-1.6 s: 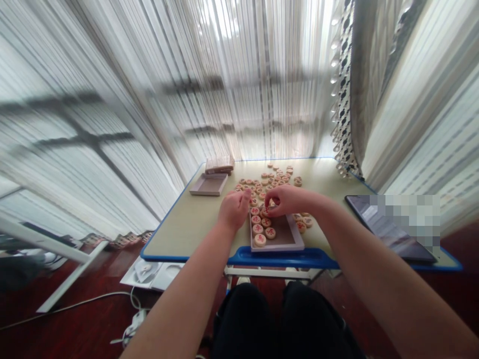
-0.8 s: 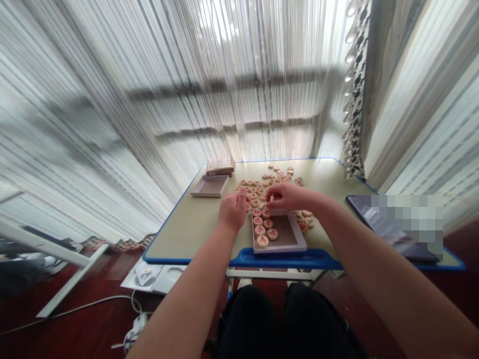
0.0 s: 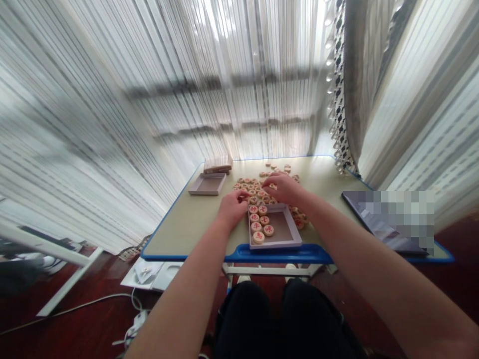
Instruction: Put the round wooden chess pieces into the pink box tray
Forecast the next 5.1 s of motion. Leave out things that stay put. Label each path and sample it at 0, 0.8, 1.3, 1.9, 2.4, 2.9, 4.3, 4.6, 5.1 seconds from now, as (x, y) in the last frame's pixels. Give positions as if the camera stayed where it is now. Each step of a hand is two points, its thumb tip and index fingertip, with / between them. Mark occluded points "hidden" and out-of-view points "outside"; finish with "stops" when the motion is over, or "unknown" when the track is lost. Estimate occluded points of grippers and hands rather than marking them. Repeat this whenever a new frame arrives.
round wooden chess piece: (272, 186) hidden hidden hidden (268, 190) (255, 191) (266, 214) (266, 218) (266, 219)
left hand: (245, 202)/(250, 198) (243, 199)/(242, 201) (243, 199)/(242, 202) (247, 201)/(245, 199) (251, 195)/(248, 192) (252, 196)/(252, 188) (254, 201)/(256, 202) (253, 199)/(255, 206) (252, 199)/(255, 207)
right hand: (265, 189)/(262, 189) (272, 234)/(277, 227) (272, 230)/(270, 229) (277, 223)/(275, 223) (263, 192)/(258, 189) (255, 195)/(251, 191) (269, 219)/(270, 213) (267, 223)/(268, 216) (266, 223)/(267, 216)

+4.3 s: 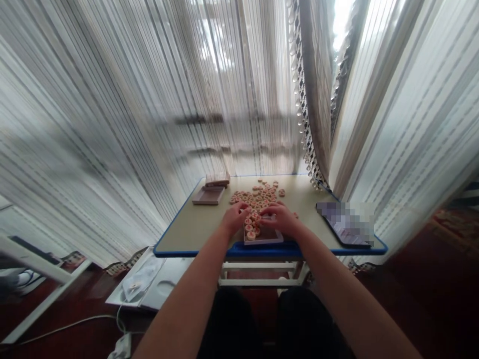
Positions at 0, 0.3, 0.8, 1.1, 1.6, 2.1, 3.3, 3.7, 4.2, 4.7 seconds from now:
right hand: (261, 222)/(261, 217) (259, 225)/(260, 220) (258, 225)/(259, 220) (262, 223)/(262, 223) (262, 222)/(259, 224) (261, 222)/(259, 223) (264, 224)/(265, 224) (265, 224)/(266, 225) (262, 234)/(264, 231) (263, 233)/(262, 230)

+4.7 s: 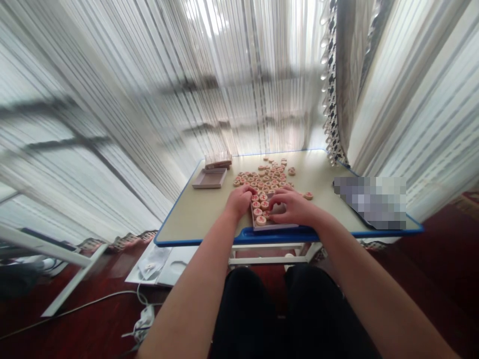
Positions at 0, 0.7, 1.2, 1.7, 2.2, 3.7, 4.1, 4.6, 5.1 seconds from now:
round wooden chess piece: hidden hidden hidden hidden hidden (280, 189) (281, 189) (275, 179) (275, 173)
left hand: (249, 195)/(256, 195) (250, 194)/(256, 195) (248, 194)/(255, 193) (247, 194)/(254, 195) (244, 175)/(246, 177) (260, 182)/(262, 183) (260, 180)/(262, 182) (274, 181)/(276, 176) (274, 180)/(277, 173)
right hand: (272, 217)/(271, 213) (270, 220)/(266, 223) (288, 189)/(284, 191) (284, 181)/(280, 179) (282, 177)/(280, 177) (283, 190)/(278, 188) (280, 190)/(281, 188) (275, 181)/(282, 184) (275, 175)/(278, 175)

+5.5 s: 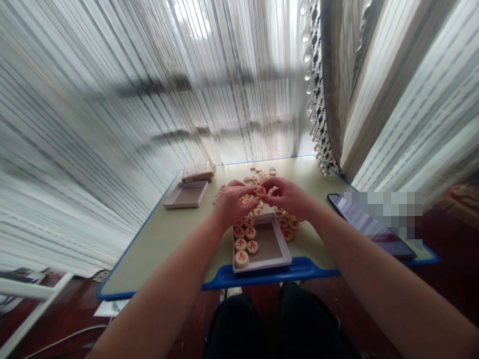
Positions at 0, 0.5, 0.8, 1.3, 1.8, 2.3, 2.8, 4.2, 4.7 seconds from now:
round wooden chess piece: (260, 190) (261, 192) (262, 196) (259, 234) (257, 243) (253, 244) stops
left hand: (259, 200)/(262, 190) (260, 200)/(262, 190) (260, 203)/(259, 194) (235, 206)/(238, 214) (239, 206)/(239, 220) (236, 202)/(239, 220) (238, 202)/(240, 220) (236, 205)/(241, 219) (234, 206)/(240, 218)
right hand: (261, 200)/(260, 192) (263, 197)/(261, 190) (262, 201)/(261, 195) (261, 241)/(260, 232) (257, 254)/(254, 242) (254, 255)/(252, 243) (256, 256)/(251, 244) (253, 252)/(254, 249) (255, 249)/(257, 247)

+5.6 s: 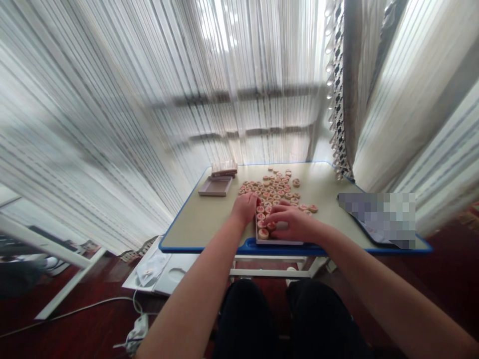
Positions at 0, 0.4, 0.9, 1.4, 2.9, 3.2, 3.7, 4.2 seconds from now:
left hand: (254, 193)/(259, 204) (254, 192)/(259, 204) (250, 191)/(255, 202) (239, 183)/(249, 191) (250, 184)/(257, 196) (251, 184)/(259, 198) (251, 182)/(260, 196) (254, 183)/(263, 196)
right hand: (271, 233)/(263, 228) (270, 232)/(261, 223) (282, 200)/(276, 200) (269, 195)/(268, 198) (273, 195)/(266, 197) (270, 196)/(266, 197) (269, 193)/(269, 193) (269, 195)/(268, 194)

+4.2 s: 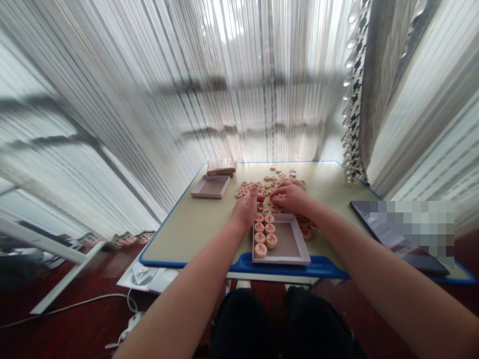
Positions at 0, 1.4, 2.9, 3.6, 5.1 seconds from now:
round wooden chess piece: hidden (264, 196) (274, 191) (264, 189) (265, 193)
left hand: (253, 186)/(263, 201) (263, 198)/(264, 196) (256, 197)/(257, 198) (263, 198)/(264, 186) (269, 202)/(263, 192)
right hand: (270, 199)/(269, 198) (265, 195)/(268, 193) (271, 194)/(270, 189) (269, 192)/(266, 188) (268, 195)/(268, 195)

